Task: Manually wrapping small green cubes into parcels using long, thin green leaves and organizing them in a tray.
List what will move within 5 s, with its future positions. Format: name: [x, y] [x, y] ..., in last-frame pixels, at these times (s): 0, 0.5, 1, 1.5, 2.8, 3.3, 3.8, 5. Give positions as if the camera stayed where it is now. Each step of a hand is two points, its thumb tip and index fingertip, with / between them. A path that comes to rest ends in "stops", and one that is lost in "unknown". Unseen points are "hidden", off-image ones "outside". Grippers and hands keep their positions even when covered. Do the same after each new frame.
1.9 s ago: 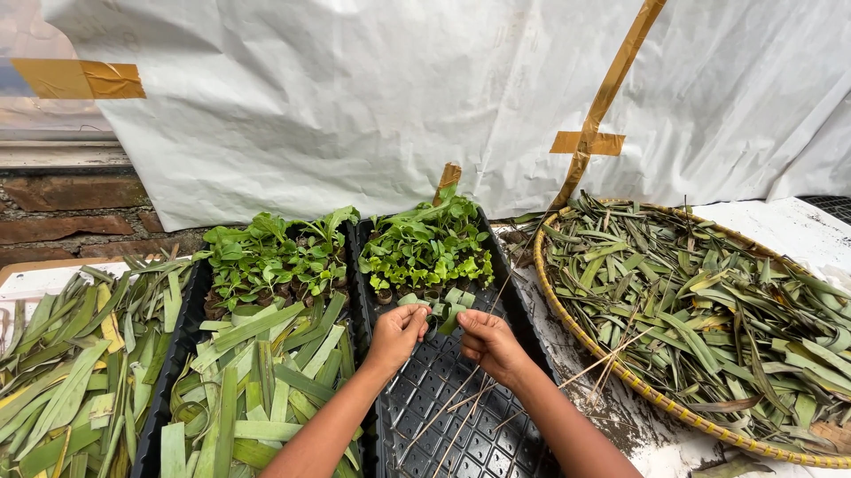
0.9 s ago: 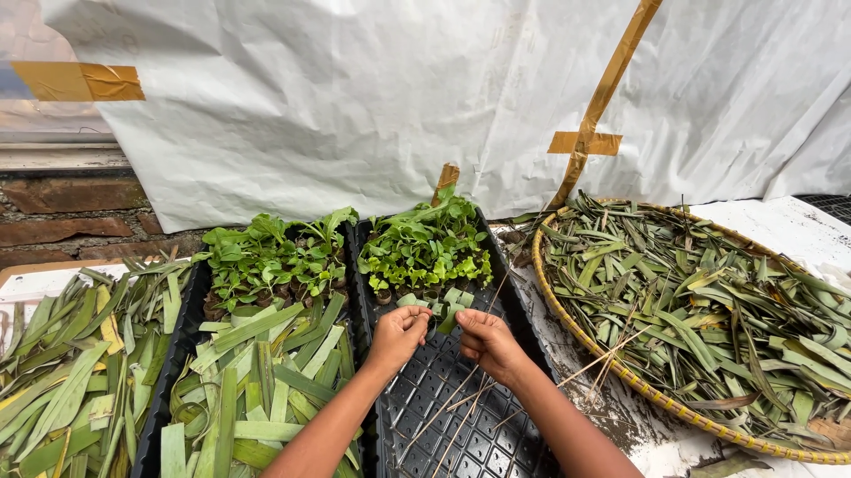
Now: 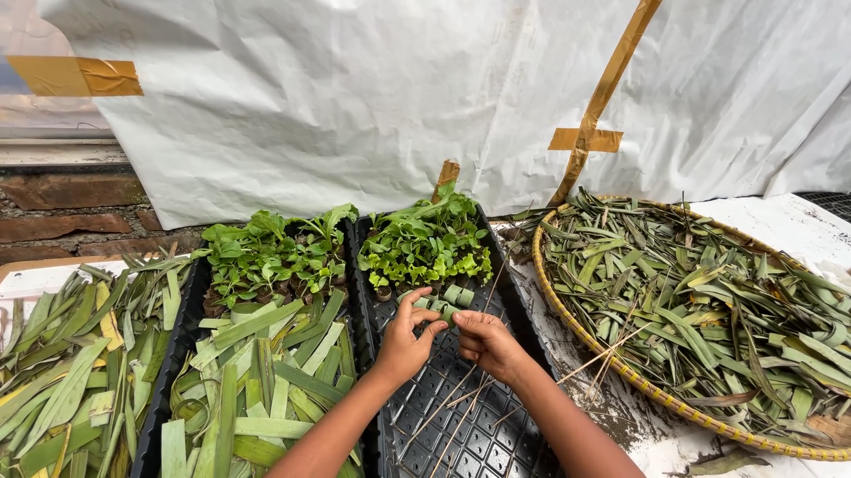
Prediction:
rolled green leaf strip: [448, 313] [455, 332] [447, 313] [444, 320] [445, 315] stops
thin wooden skewer: [493, 291] [487, 294] [481, 296] [475, 295] [470, 291] [468, 291] [475, 272] hidden
left hand: [444, 323]/[431, 289] [446, 333]/[425, 289] [438, 320]/[411, 282] [437, 312]/[433, 290] [439, 323]/[423, 285] [438, 318]/[413, 283] [438, 319]/[418, 285] [439, 314]/[414, 291]
right hand: [454, 315]/[451, 317] [453, 347]/[449, 324] [454, 319]/[456, 326] [450, 323]/[454, 329] [444, 335]/[451, 334] [439, 336]/[447, 336] [449, 323]/[451, 325] [442, 330]/[449, 333]

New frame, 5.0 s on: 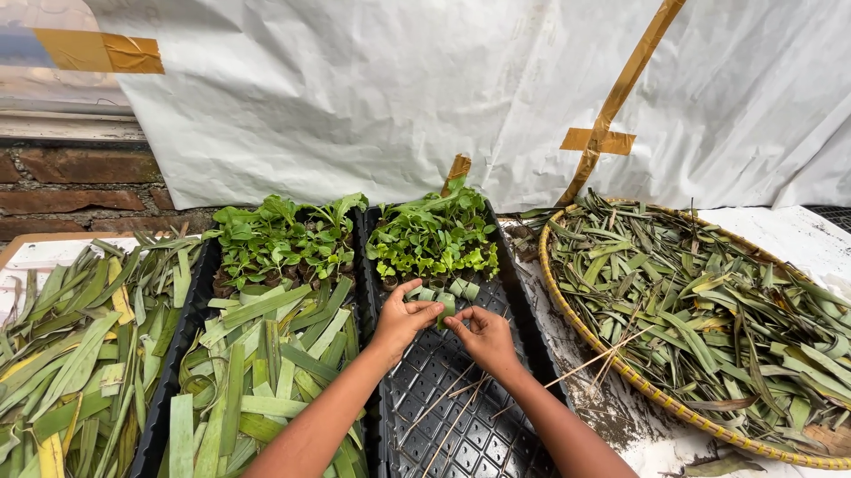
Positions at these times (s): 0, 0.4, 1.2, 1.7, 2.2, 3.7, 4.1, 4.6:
thin wooden skewer: hidden hidden [479, 284] [485, 275] [505, 252] [479, 286] [473, 286] hidden
left hand: [445, 305]/[421, 282] [443, 307]/[419, 285] [447, 318]/[433, 283] [451, 315]/[440, 284] [442, 314]/[439, 281] [434, 298]/[427, 280] [438, 303]/[436, 289] [443, 313]/[435, 283]
right hand: [447, 321]/[453, 324] [447, 327]/[454, 327] [449, 319]/[456, 318] [454, 314]/[458, 319] [473, 311]/[469, 302] [459, 314]/[462, 323] stops

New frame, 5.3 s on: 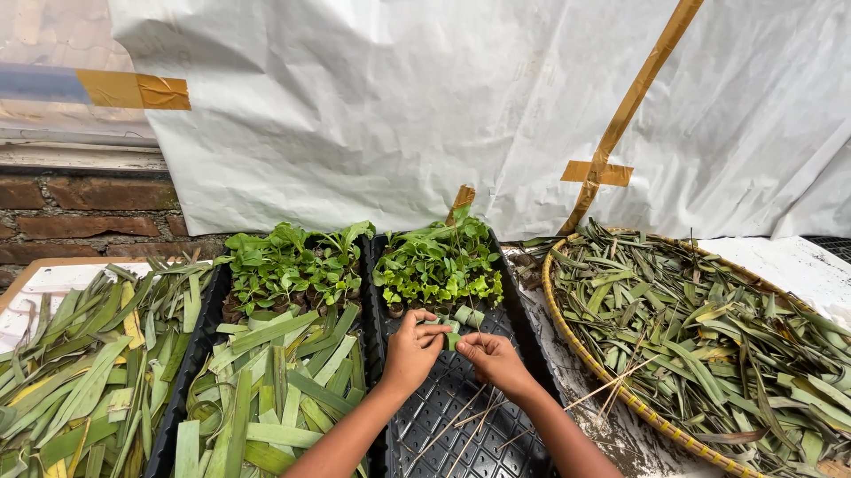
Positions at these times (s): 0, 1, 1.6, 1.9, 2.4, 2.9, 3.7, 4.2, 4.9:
thin wooden skewer: hidden hidden [492, 310] [490, 310] [487, 310] [484, 310] [520, 326] [523, 372] [519, 390]
left hand: [442, 337]/[435, 325] [455, 343]/[443, 333] [457, 348]/[447, 324] [459, 353]/[456, 324] [459, 358]/[459, 323] [459, 350]/[446, 319] [447, 332]/[431, 311] [449, 333]/[435, 319] [456, 338]/[443, 321]
right hand: [458, 345]/[456, 352] [461, 342]/[459, 350] [466, 336]/[467, 341] [470, 346]/[456, 343] [475, 350]/[461, 349] [463, 341]/[468, 351] [503, 318]/[470, 318] [467, 340]/[469, 333] [462, 342]/[470, 352]

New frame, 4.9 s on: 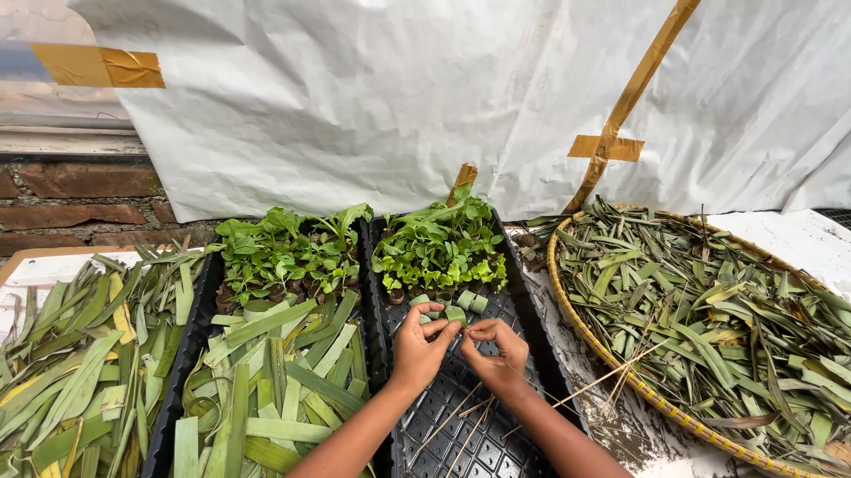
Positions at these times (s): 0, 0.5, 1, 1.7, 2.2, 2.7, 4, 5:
rolled green leaf strip: [455, 315] [456, 316] [455, 321] [446, 329] [442, 327] [442, 325] [452, 315] [452, 318]
thin wooden skewer: [525, 381] [527, 382] [528, 373] [513, 375] [508, 376] [525, 363] [527, 355] [527, 355]
left hand: [458, 327]/[445, 310] [460, 330]/[448, 315] [457, 331]/[445, 315] [449, 333]/[437, 329] [447, 332]/[434, 334] [447, 332]/[435, 338] [448, 324]/[440, 303] [451, 331]/[442, 322]

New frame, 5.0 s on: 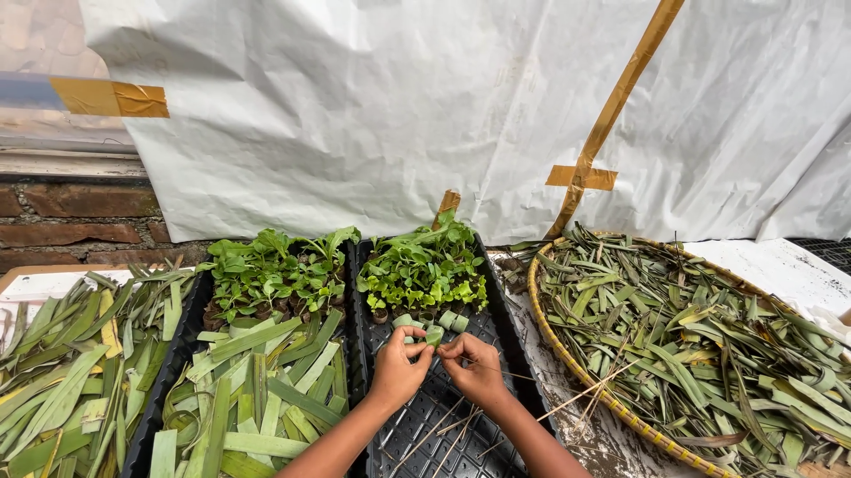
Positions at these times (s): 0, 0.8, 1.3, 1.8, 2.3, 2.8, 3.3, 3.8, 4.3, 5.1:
thin wooden skewer: [505, 372] [505, 380] [503, 353] [511, 337] stops
right hand: [441, 353]/[449, 362] [441, 350]/[448, 360] [446, 345]/[454, 342] [450, 341]/[458, 342] [450, 342]/[458, 347] [449, 343]/[455, 345] [448, 347]/[458, 350] [448, 348]/[458, 350] [448, 347]/[458, 348] [450, 343]/[452, 339]

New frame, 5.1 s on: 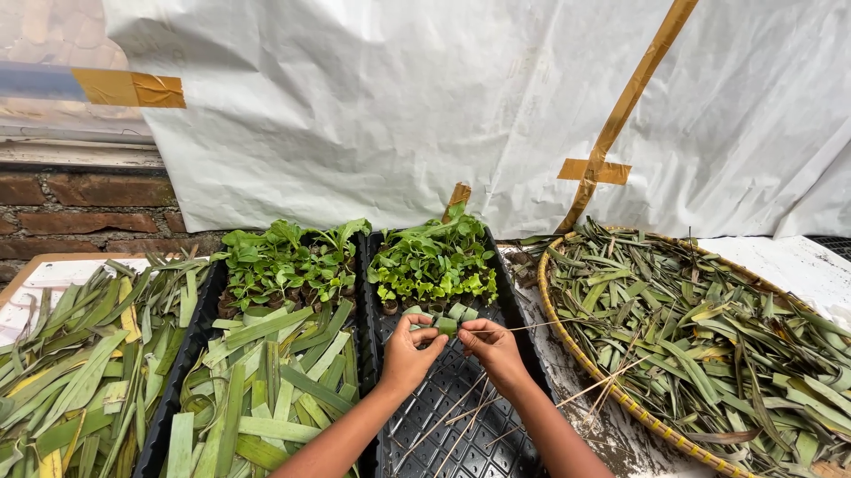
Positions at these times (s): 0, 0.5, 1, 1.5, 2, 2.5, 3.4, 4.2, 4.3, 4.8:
thin wooden skewer: [519, 328] [523, 328] [520, 328] [515, 323] [512, 329] [512, 333] [484, 407] [504, 321] [503, 315] [513, 315]
right hand: [459, 335]/[462, 330] [456, 334]/[460, 334] [454, 335]/[460, 334] [455, 339]/[462, 319] [456, 339]/[465, 334] [453, 343]/[462, 344] [442, 348]/[445, 346] [457, 328]/[459, 328] [460, 327]/[458, 328] [462, 327]/[457, 321]

